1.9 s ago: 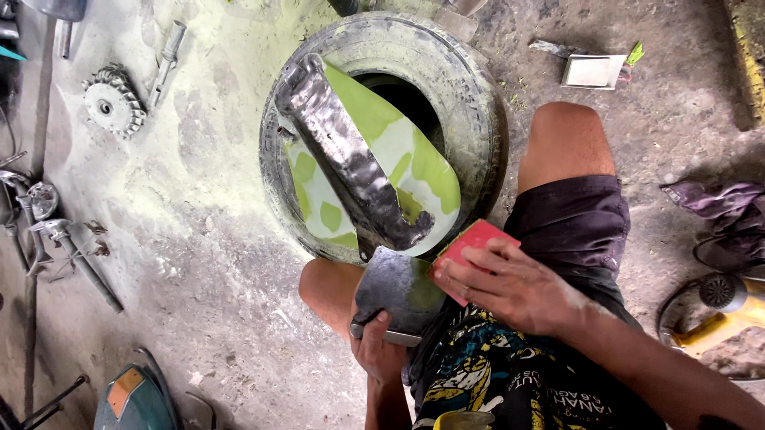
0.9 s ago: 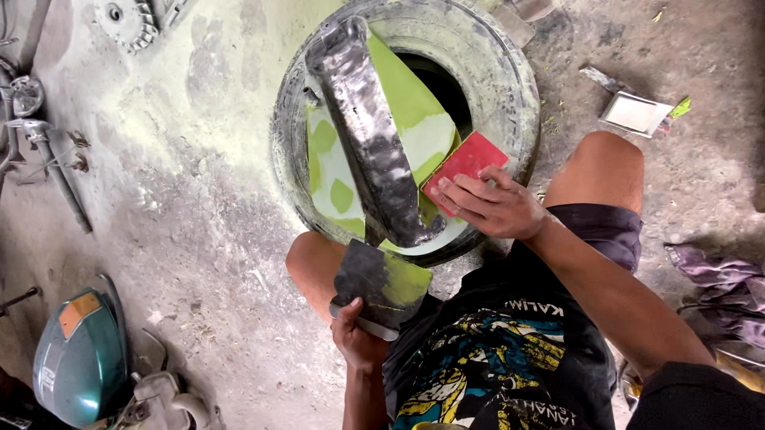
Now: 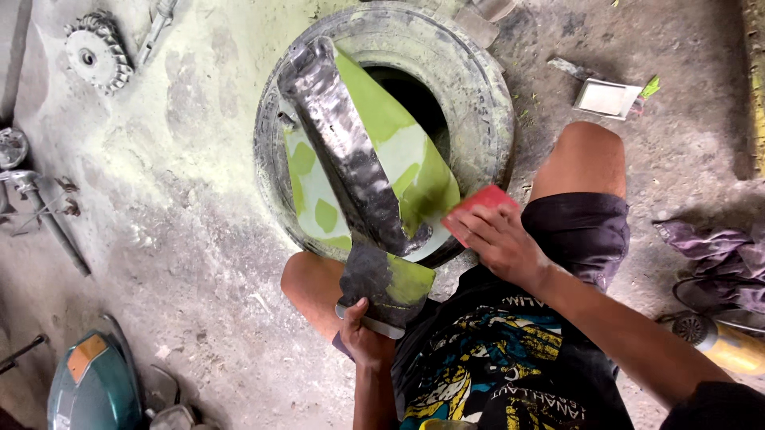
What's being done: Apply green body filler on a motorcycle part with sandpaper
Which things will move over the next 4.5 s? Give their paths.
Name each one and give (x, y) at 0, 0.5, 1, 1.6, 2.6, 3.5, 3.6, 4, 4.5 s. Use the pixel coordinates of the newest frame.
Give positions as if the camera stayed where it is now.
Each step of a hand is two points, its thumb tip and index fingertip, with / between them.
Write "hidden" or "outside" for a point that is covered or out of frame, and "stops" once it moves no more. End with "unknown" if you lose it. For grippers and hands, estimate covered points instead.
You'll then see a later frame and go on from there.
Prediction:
red plastic spreader: (482, 211) (443, 180) (492, 216) (450, 172) (452, 172) (455, 165) (452, 167) (473, 203) (421, 164)
wide metal putty scraper: (385, 289) (385, 291) (392, 288) (394, 290) (392, 300) (394, 299) (393, 298) (396, 290) (396, 301)
left hand: (363, 300)/(366, 279) (365, 304)/(365, 286) (370, 297)/(375, 275) (372, 300)/(375, 277) (371, 310)/(372, 287) (372, 308)/(374, 288) (374, 307)/(375, 285) (377, 298)/(372, 277) (375, 317)/(373, 300)
right hand: (480, 234)/(448, 220) (427, 208)/(406, 197) (474, 238)/(459, 231) (442, 196)/(420, 188) (449, 192)/(433, 188) (441, 195)/(419, 186) (438, 201)/(418, 188) (462, 232)/(444, 222) (431, 171)/(404, 181)

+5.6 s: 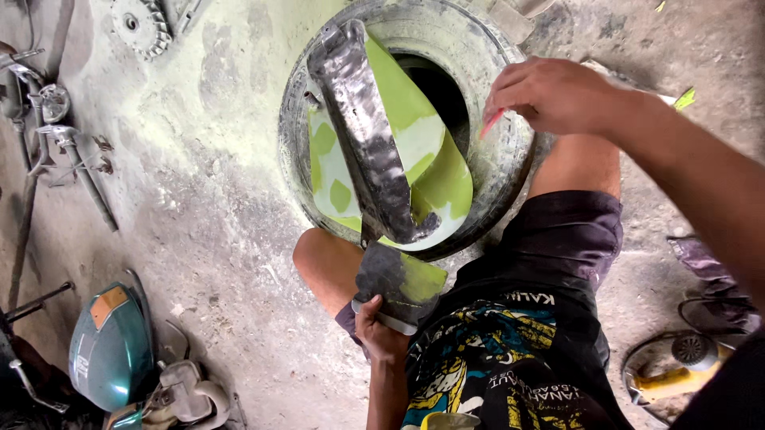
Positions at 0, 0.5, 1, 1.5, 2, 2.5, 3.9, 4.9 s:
red plastic spreader: (494, 119) (454, 156) (457, 128) (435, 164) (446, 123) (463, 103) (440, 109) (431, 122)
wide metal putty scraper: (399, 288) (402, 283) (410, 284) (413, 280) (410, 283) (418, 280) (422, 287) (424, 286)
left hand: (375, 301)/(376, 287) (379, 295)/(382, 279) (385, 295)/(389, 273) (390, 289)/(389, 277) (386, 293)/(392, 275) (394, 290)/(395, 267) (397, 296)/(402, 282) (398, 296)/(401, 274)
right hand: (522, 106)/(487, 120) (453, 167)/(435, 145) (480, 140)/(453, 127) (457, 163)/(438, 168) (452, 124)/(432, 114) (484, 112)/(456, 107) (469, 113)/(438, 108) (454, 128)/(438, 122)

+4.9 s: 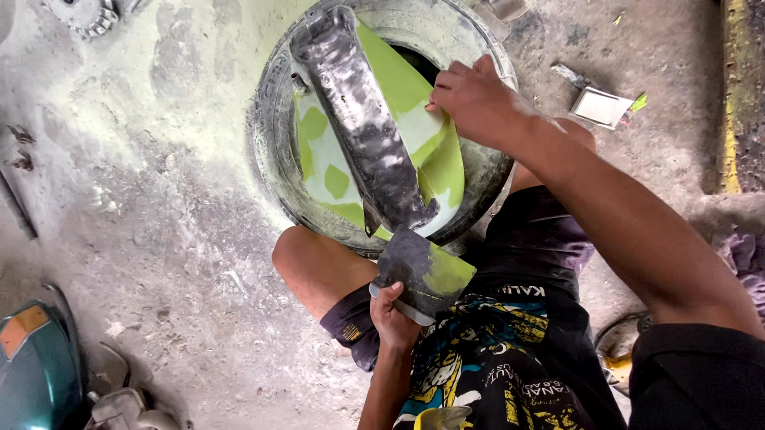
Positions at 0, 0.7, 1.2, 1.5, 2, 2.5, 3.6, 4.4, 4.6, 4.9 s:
red plastic spreader: (433, 105) (453, 87) (451, 166) (454, 100) (465, 105) (477, 110) (447, 71) (440, 97) (441, 99) (444, 104)
right hand: (456, 112)/(439, 106) (458, 89)/(438, 84) (475, 168)/(443, 153) (479, 108)/(453, 98) (447, 117)/(449, 121) (505, 113)/(469, 113) (487, 80)/(447, 72) (470, 99)/(442, 98) (471, 103)/(443, 98) (474, 107)/(452, 105)

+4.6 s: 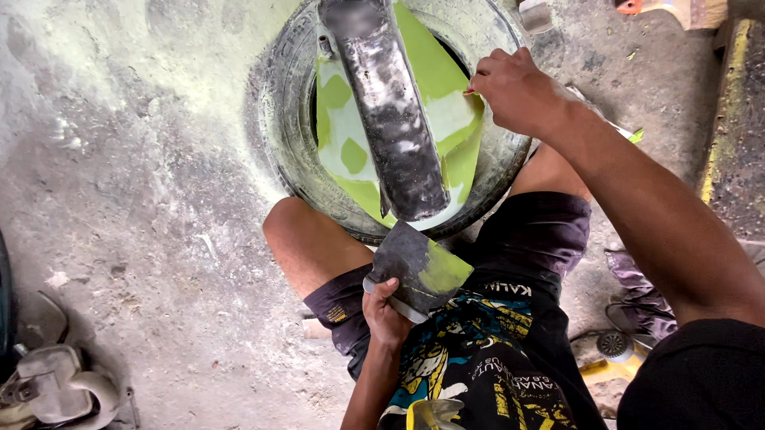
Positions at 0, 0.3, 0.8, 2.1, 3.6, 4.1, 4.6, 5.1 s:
red plastic spreader: (471, 91) (473, 96) (474, 118) (489, 150) (489, 149) (497, 204) (476, 256) (467, 269)
wide metal putty scraper: (418, 270) (418, 271) (424, 274) (417, 269) (413, 275) (409, 273) (408, 268) (397, 266)
left hand: (393, 282)/(397, 262) (392, 282)/(398, 262) (397, 282)/(404, 266) (395, 280)/(390, 270) (391, 282)/(387, 270) (384, 282)/(379, 270) (384, 281)/(378, 261) (378, 278)/(362, 262)
right hand: (501, 100)/(473, 91) (503, 105)/(480, 98) (495, 126)/(479, 119) (499, 152)/(476, 142) (461, 171)/(452, 160) (501, 204)/(498, 194) (501, 271)/(486, 258) (467, 275)/(447, 246)

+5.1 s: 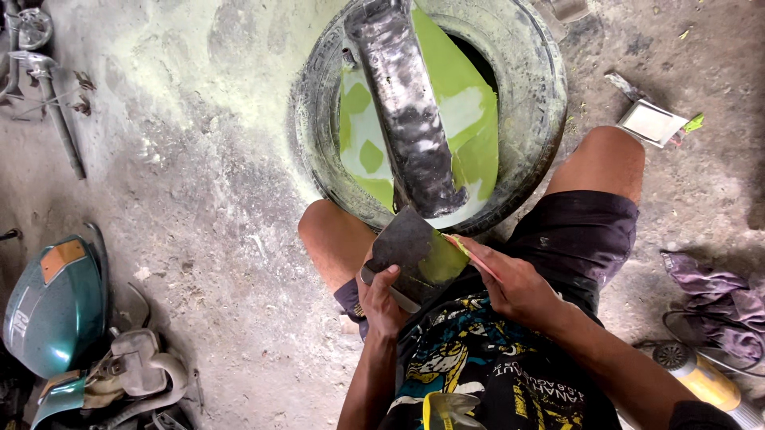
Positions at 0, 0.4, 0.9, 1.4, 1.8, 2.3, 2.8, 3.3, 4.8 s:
red plastic spreader: (476, 258) (479, 256) (484, 259) (506, 241) (524, 226) (475, 246) (469, 256) (482, 250) (526, 238)
wide metal putty scraper: (414, 258) (423, 244) (437, 241) (445, 242) (403, 226) (379, 237) (407, 249) (437, 248) (458, 271)
left hand: (396, 268)/(381, 253) (403, 250)/(388, 215) (415, 242)/(401, 210) (425, 243)/(413, 210) (393, 238)/(371, 216) (412, 273)/(370, 288) (444, 285)/(426, 283) (467, 302)/(440, 264) (471, 271)/(480, 241)
right hand: (476, 265)/(455, 236) (476, 276)/(469, 253) (476, 279)/(475, 255) (473, 289)/(466, 280) (528, 238)/(527, 230) (480, 257)/(466, 251) (472, 251)/(460, 240) (479, 246)/(476, 238) (515, 239)/(502, 264)

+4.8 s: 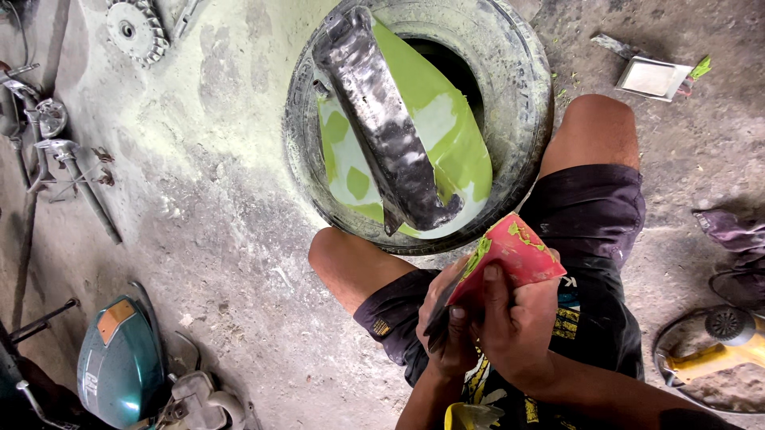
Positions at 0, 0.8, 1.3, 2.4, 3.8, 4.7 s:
red plastic spreader: (504, 262) (472, 260) (479, 261) (497, 253) (478, 253) (479, 235)
wide metal putty scraper: (445, 305) (397, 245) (409, 273) (441, 283) (436, 279) (414, 253)
left hand: (454, 306)/(464, 268) (402, 289)/(428, 304) (418, 322)/(408, 255) (457, 288)/(451, 251) (462, 283)/(462, 246) (420, 268)/(416, 245)
right hand: (492, 266)/(487, 291) (469, 264)/(468, 255) (471, 264)/(472, 259) (493, 254)/(491, 240) (476, 255)/(472, 250) (484, 235)/(487, 244)

